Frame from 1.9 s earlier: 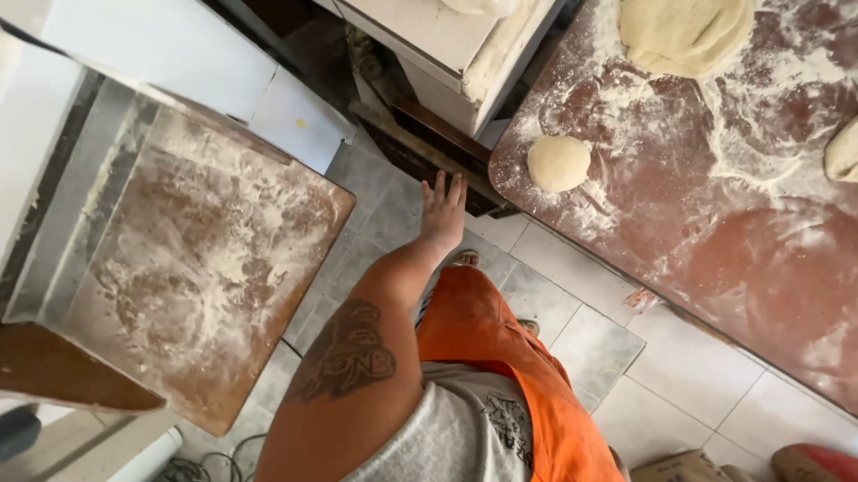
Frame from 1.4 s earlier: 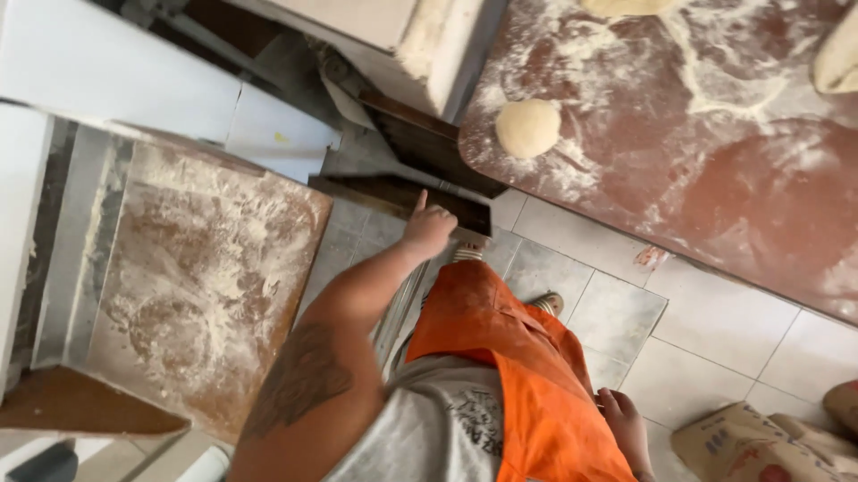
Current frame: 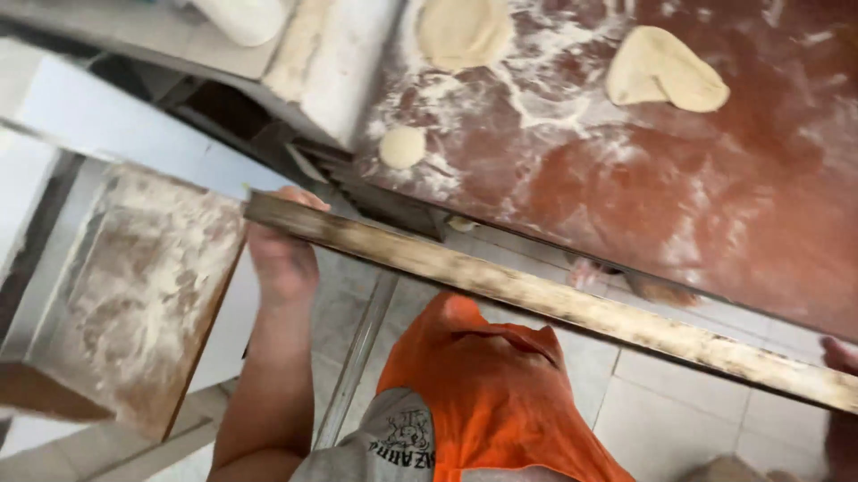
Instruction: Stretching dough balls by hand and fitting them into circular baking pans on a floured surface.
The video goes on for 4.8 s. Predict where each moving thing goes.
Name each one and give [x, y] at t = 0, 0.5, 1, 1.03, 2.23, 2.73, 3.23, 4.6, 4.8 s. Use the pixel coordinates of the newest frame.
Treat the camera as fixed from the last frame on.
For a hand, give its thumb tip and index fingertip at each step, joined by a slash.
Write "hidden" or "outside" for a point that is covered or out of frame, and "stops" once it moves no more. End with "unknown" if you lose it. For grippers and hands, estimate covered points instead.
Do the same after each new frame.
dark rectangular metal baking tray: [550, 297] [354, 238] [329, 177] [329, 176] hidden hidden hidden hidden hidden
round silver perforated pizza pan: hidden hidden hidden hidden outside outside outside [559, 174] [556, 174]
round black baking pan: hidden hidden hidden hidden hidden hidden outside [781, 228] [741, 238]
left hand: [287, 214]/[302, 205] [407, 247]/[411, 248] [373, 204]/[381, 204] [373, 201]/[380, 200] [455, 235]/[438, 222] [504, 246]/[487, 236] [556, 239]/[546, 238] [509, 165]/[499, 181] [475, 103]/[470, 114]
right hand: [838, 393]/[839, 351] [589, 370]/[582, 375] [524, 366]/[525, 373] [524, 385]/[524, 380] outside outside outside [790, 281]/[802, 285] [693, 281]/[730, 288]

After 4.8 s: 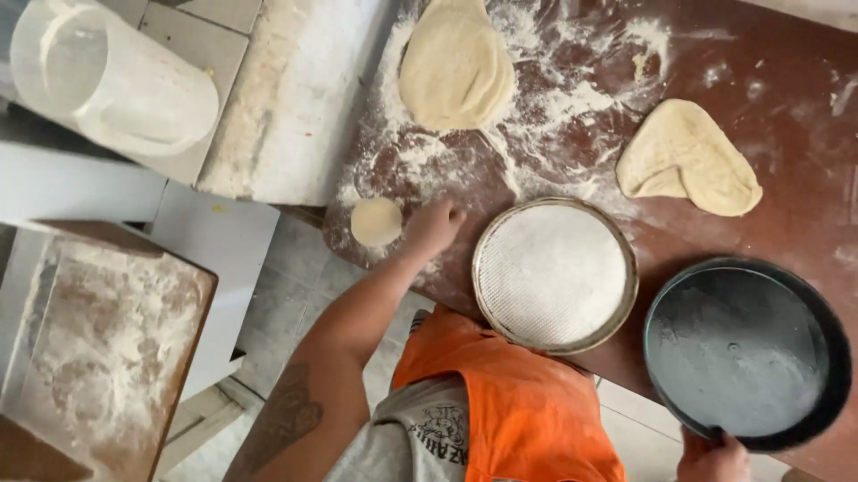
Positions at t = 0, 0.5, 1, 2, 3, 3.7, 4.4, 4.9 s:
round black baking pan: [745, 353] [709, 334] stops
flattened dough round: [454, 67] [443, 52] [433, 37] [399, 26] [454, 12] [649, 218] [668, 275] [664, 272]
left hand: [461, 213]/[454, 225] [449, 62]/[452, 74] [388, 45]/[394, 41] [408, 15]/[417, 8] [452, 55]/[459, 33] [519, 188]/[539, 182] [613, 298]/[618, 245] [745, 268]/[775, 243]
right hand: [683, 420]/[721, 433] [581, 227]/[572, 237] [438, 15]/[463, 15] outside [486, 76]/[486, 81] [592, 212]/[591, 194] [681, 233]/[688, 216] [693, 277]/[696, 244]

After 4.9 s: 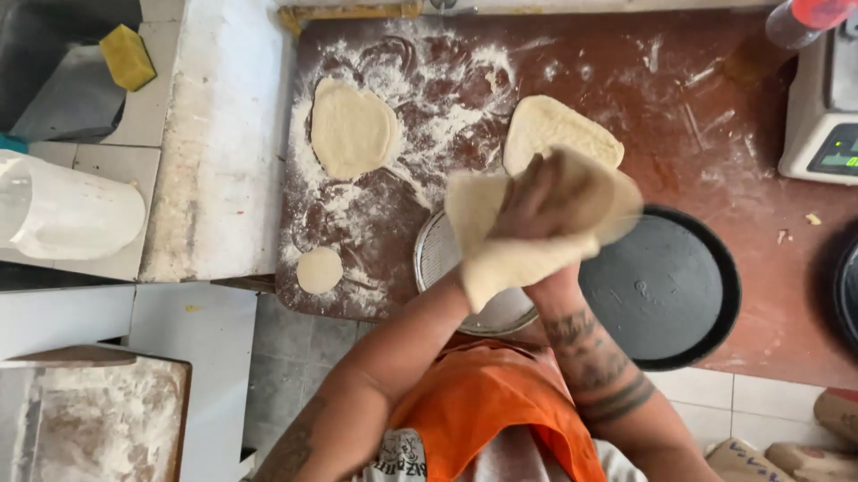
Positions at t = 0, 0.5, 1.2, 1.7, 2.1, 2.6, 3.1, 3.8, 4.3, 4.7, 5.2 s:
flattened dough round: [536, 228] [486, 217] [477, 226] [507, 212] [535, 290] [506, 294] [498, 282] [486, 256] [485, 252] [481, 249] [478, 245]
left hand: [555, 198]/[559, 171] [527, 187]/[526, 191] [527, 197]/[518, 194] [471, 265]/[473, 241] [445, 339]/[458, 303] [414, 301]/[432, 288] [426, 261]/[433, 272] [441, 293]/[433, 298] [446, 309]/[449, 303] [474, 314]/[471, 303] [477, 247]/[465, 215]
right hand: [555, 224]/[552, 198] [564, 212]/[557, 186] [544, 242]/[548, 227] [476, 324]/[473, 297] [539, 357]/[530, 324] [581, 359]/[563, 320] [566, 288]/[567, 277] [546, 302]/[548, 299] [529, 314]/[532, 304] [494, 318]/[497, 300] [469, 247]/[497, 219]

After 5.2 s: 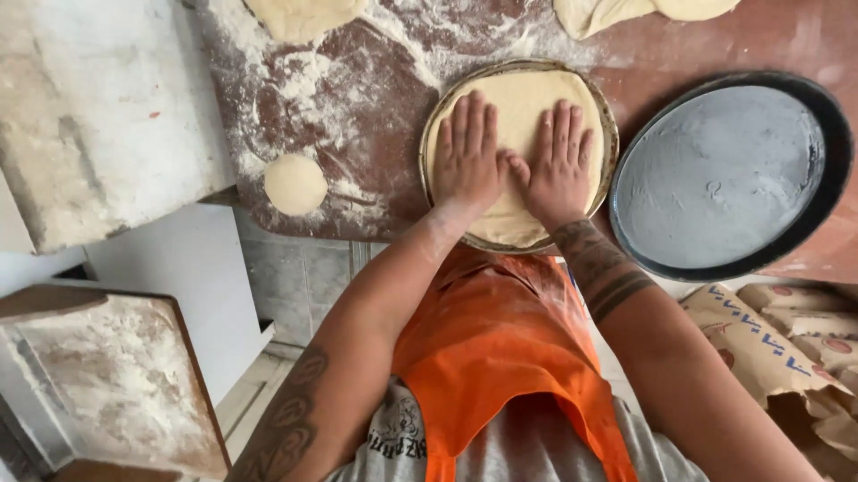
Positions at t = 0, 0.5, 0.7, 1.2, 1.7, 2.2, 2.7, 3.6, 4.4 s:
left hand: [515, 154]/[500, 107] [544, 138]/[545, 87] [533, 144]/[529, 92] [514, 186]/[529, 139] [468, 239]/[485, 213] [473, 264]/[485, 234] [474, 253]/[488, 226] [459, 248]/[476, 225] [420, 176]/[414, 172]
right hand: [506, 160]/[547, 112] [524, 168]/[563, 120] [524, 164]/[571, 119] [495, 222]/[520, 168] [477, 253]/[485, 221] [495, 263]/[504, 232] [534, 198]/[575, 164] [511, 135]/[558, 79] [640, 206]/[644, 209]

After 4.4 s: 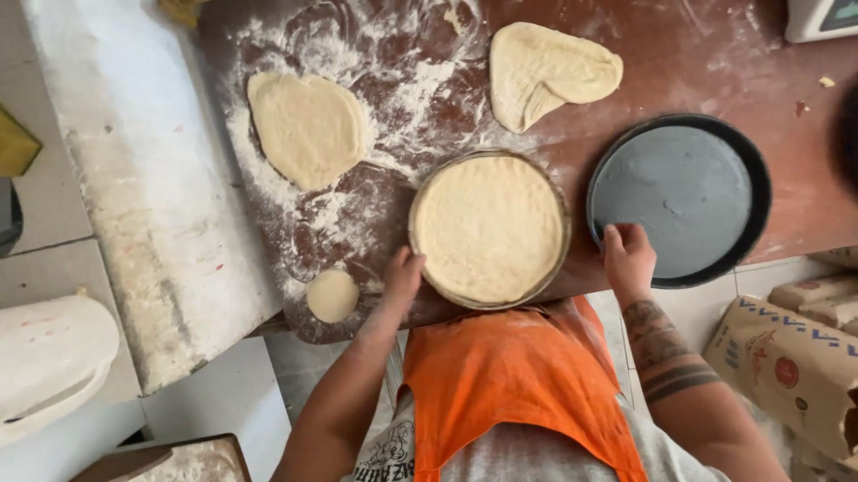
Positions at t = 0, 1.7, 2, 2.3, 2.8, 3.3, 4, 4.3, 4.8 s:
round silver perforated pizza pan: [489, 229] [697, 182] [434, 135] stops
round black baking pan: [678, 201] [539, 227] stops
flattened dough round: [489, 229] [688, 185] [429, 137] stops
flattened dough round: [307, 129] [307, 129] [276, 125] [253, 128] [214, 129] [153, 172] [194, 196] [231, 180] [218, 193]
flattened dough piece: hidden hidden hidden [332, 133] [302, 141] [272, 148] [295, 109] [349, 98] [380, 91]
left hand: [428, 258]/[423, 257] [390, 198]/[392, 209] [352, 128]/[339, 122] [294, 125]/[302, 126] [278, 141]/[280, 131] [205, 123]/[197, 105] [244, 170]/[242, 151] [257, 133]/[258, 109] [245, 164]/[256, 140]
right hand: [607, 231]/[612, 233] [770, 241]/[766, 244] [628, 195]/[637, 184] [394, 155]/[394, 151] [289, 127]/[283, 122] [186, 159]/[173, 152] [274, 92]/[275, 76] [329, 70]/[340, 59] [376, 52]/[392, 37]

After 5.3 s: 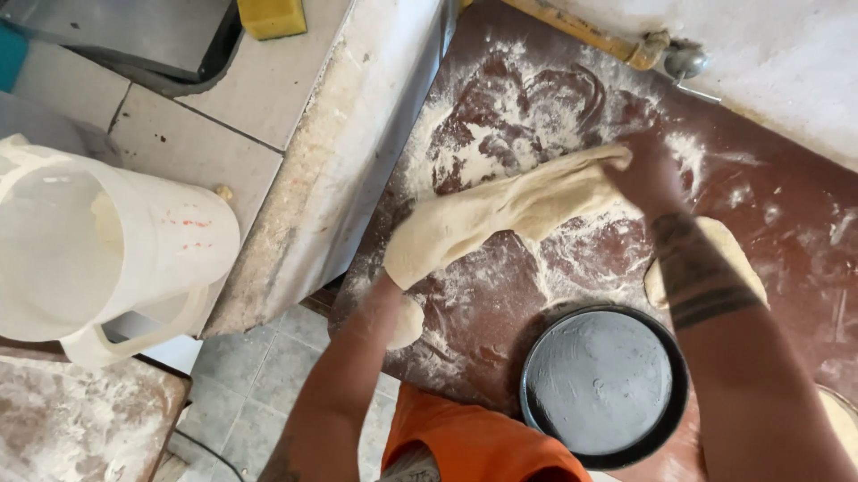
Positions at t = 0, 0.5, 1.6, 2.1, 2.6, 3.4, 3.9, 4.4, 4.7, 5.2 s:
flattened dough round: [445, 230] [450, 209] [452, 212] [443, 209] [436, 217] [430, 212] [452, 200] [442, 214] [441, 191] [457, 197]
flattened dough piece: [570, 187] [571, 183] [566, 211] [565, 201] [561, 203] [567, 204] [551, 193] stops
left hand: [456, 211]/[472, 194] [433, 214]/[426, 205] [477, 161]/[471, 167] [460, 157]/[449, 136] [477, 206]/[480, 195] [490, 217]/[485, 211] [454, 170]/[440, 155] [430, 210]/[427, 201] [431, 159]/[428, 154] [450, 285]/[444, 263]
right hand: [602, 168]/[615, 138] [528, 238]/[529, 213] [522, 204]/[530, 189] [509, 196]/[516, 163] [499, 203]/[503, 187] [539, 193]/[548, 165] [556, 153]/[553, 129] [451, 204]/[464, 180] [496, 162]/[499, 139] [520, 258]/[509, 227]

